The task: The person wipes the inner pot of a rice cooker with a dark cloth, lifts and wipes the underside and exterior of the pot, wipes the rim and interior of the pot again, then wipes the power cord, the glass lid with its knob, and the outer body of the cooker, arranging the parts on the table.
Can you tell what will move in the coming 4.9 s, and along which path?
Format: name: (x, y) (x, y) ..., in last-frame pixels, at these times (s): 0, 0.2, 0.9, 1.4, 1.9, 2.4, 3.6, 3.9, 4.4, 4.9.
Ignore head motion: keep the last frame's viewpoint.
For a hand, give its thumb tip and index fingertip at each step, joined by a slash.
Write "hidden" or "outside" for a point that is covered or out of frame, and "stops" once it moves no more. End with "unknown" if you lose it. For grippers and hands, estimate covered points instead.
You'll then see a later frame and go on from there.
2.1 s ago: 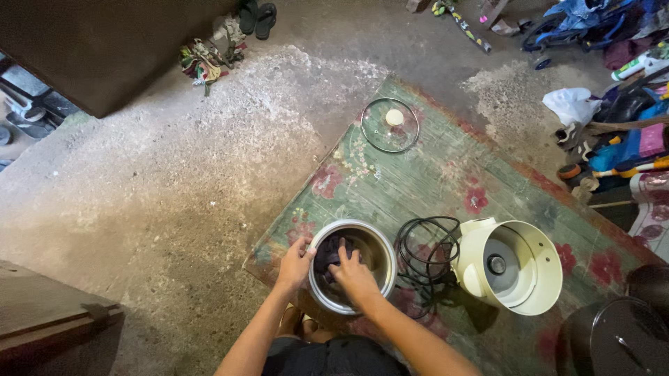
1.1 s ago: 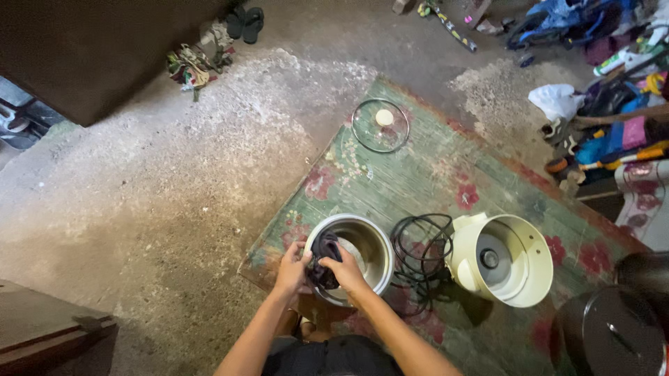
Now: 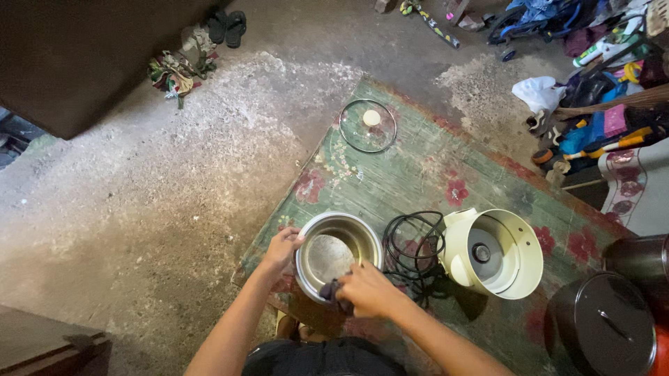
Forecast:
metal inner pot: (338, 258) (340, 256) (337, 260) (337, 262) (334, 262) (337, 263) (338, 265) (340, 263) (339, 267) (340, 273)
dark cloth: (336, 294) (309, 271) (335, 303) (304, 216) (356, 223) (367, 295) (313, 278) (322, 267) (349, 269) (355, 269)
right hand: (356, 308)/(349, 303) (326, 291)/(307, 281) (358, 328)/(346, 327) (317, 240)/(300, 228) (361, 249)/(356, 224) (362, 318)/(366, 298) (312, 288)/(311, 262) (331, 281)/(315, 254) (343, 298)/(347, 291) (348, 289)/(351, 281)

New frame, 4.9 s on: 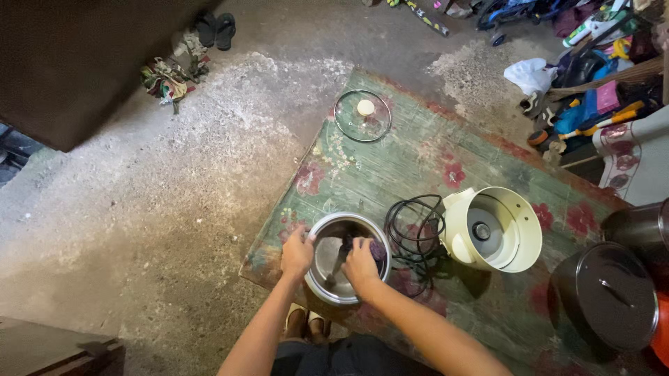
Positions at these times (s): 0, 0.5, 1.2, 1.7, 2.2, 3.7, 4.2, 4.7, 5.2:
dark cloth: (361, 254) (324, 258) (318, 274) (347, 275) (354, 264) (348, 259) (332, 255) (322, 251) (335, 284)
right hand: (355, 273)/(358, 266) (322, 263)/(322, 243) (324, 305)/(314, 286) (368, 274)/(356, 272) (340, 278)/(345, 272) (353, 264)/(349, 249) (331, 261)/(339, 234) (333, 250)/(330, 232) (356, 293)/(337, 289)

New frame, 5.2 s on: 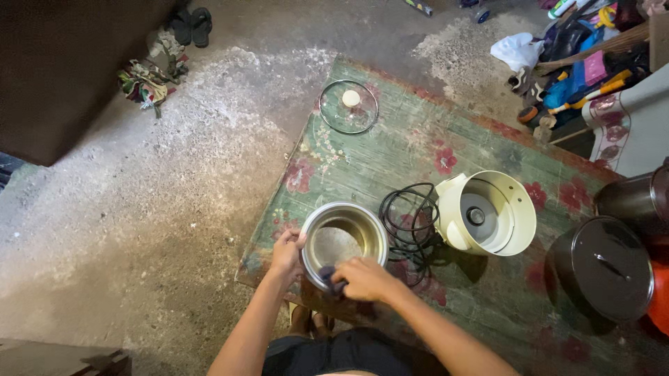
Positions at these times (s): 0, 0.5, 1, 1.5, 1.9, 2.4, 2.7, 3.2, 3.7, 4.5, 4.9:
metal inner pot: (343, 248) (343, 249) (341, 248) (340, 247) (339, 250) (340, 255) (341, 260) (332, 252) (341, 246) (366, 241) (365, 241)
dark cloth: (332, 279) (318, 276) (306, 202) (326, 200) (373, 224) (371, 295) (407, 303) (424, 286) (392, 238) (374, 188) (372, 199)
left hand: (304, 234)/(306, 234) (306, 231)/(307, 232) (304, 228)/(300, 220) (305, 227)/(301, 221) (306, 228)/(302, 225) (306, 231)/(302, 227) (311, 246)/(315, 222) (354, 286)/(355, 280) (331, 223)/(329, 219) (351, 217)/(353, 220) (347, 212)/(353, 211)
right hand: (354, 287)/(335, 283) (339, 294)/(322, 288) (320, 225)/(304, 211) (333, 232)/(317, 209) (372, 239)/(372, 214) (383, 303)/(379, 286) (422, 306)/(418, 289) (441, 289)/(434, 271) (410, 246)/(407, 219) (371, 195)/(372, 185) (367, 203)/(372, 202)

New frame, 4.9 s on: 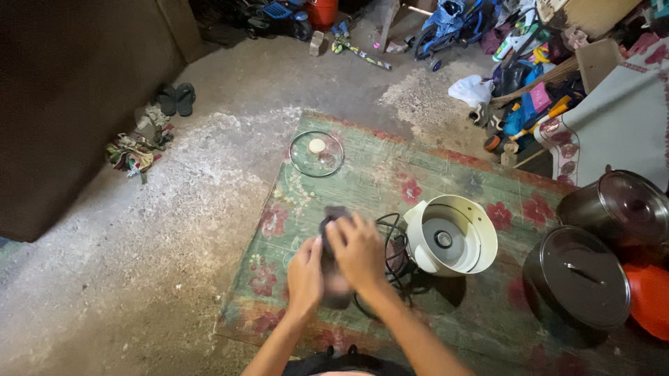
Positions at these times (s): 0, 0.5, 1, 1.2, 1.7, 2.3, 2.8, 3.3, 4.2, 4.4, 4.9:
metal inner pot: (337, 266) (337, 260) (329, 237) (328, 239) (325, 230) (327, 241) (345, 260) (341, 257) (331, 257) stops
dark cloth: (336, 226) (329, 221) (326, 250) (344, 262) (333, 253) (380, 249) (376, 221) (369, 234) (355, 252) (369, 234) (356, 229)
left hand: (316, 241)/(323, 240) (314, 241)/(326, 237) (289, 229)/(309, 227) (283, 234)/(302, 227) (282, 236)/(293, 234) (278, 229)/(288, 222) (319, 239)/(317, 240) (313, 233)/(319, 233) (298, 231)/(309, 236) (304, 236)/(314, 242) (306, 234)/(315, 237)
right hand: (330, 229)/(337, 229) (323, 233)/(326, 225) (331, 285)/(321, 265) (347, 292)/(338, 277) (330, 283)/(331, 276) (391, 231)/(381, 221) (367, 219)/(369, 216) (364, 237)/(369, 229) (345, 260)/(351, 249) (362, 227)/(367, 221) (346, 234)/(351, 227)

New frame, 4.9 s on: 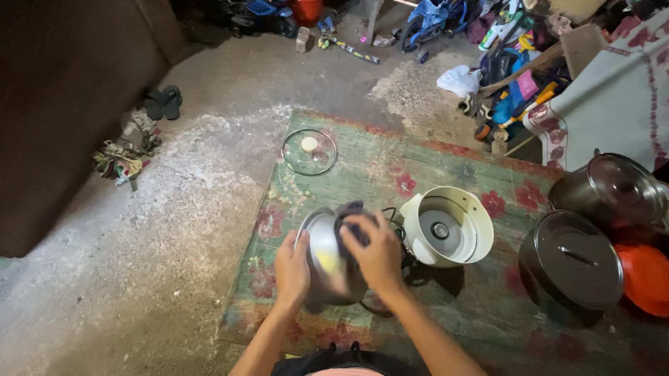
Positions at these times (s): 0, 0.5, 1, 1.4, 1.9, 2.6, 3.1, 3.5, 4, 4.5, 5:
metal inner pot: (333, 256) (330, 241) (326, 227) (327, 237) (341, 249) (340, 252) (337, 253) (333, 245) (330, 236) (323, 243) (323, 239)
dark cloth: (353, 226) (339, 247) (381, 238) (379, 250) (398, 249) (356, 219) (360, 228) (365, 224) (367, 227) (371, 239) (382, 238)
left hand: (304, 232)/(312, 236) (298, 221)/(307, 225) (275, 225)/(291, 218) (274, 228)/(287, 225) (295, 222)/(306, 219) (325, 231)/(323, 227) (314, 226)/(316, 231) (306, 212)/(298, 209) (292, 218)/(304, 223) (286, 221)/(296, 225) (275, 222)/(287, 220)
right hand: (343, 231)/(348, 224) (332, 276)/(332, 259) (383, 238)/(389, 228) (389, 233)/(384, 232) (393, 224)/(387, 224) (352, 231)/(356, 225) (351, 240)/(355, 230) (358, 225)/(359, 217) (361, 223)/(363, 215) (364, 230)/(369, 225) (387, 228)/(389, 222)

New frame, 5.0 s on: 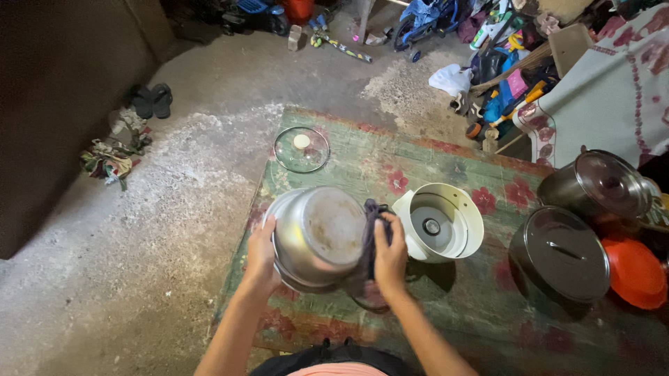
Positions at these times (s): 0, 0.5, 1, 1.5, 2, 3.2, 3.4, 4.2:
metal inner pot: (317, 237) (321, 257) (323, 252) (326, 252) (327, 254) (315, 225) (313, 228) (317, 242)
dark cloth: (374, 235) (351, 232) (344, 216) (335, 227) (351, 235) (310, 251) (319, 254) (378, 240)
left hand: (269, 220)/(280, 219) (300, 222)/(302, 224) (293, 226)/(299, 233) (302, 224)/(301, 223) (309, 229)/(307, 240) (266, 210)/(288, 205) (266, 220)/(285, 210) (272, 217)/(297, 220)
right hand: (379, 225)/(381, 219) (339, 220)/(341, 213) (339, 221)/(343, 210) (328, 243)/(329, 228) (336, 210)/(341, 202) (310, 286)/(308, 270) (324, 286)/(322, 270) (381, 223)/(382, 216)

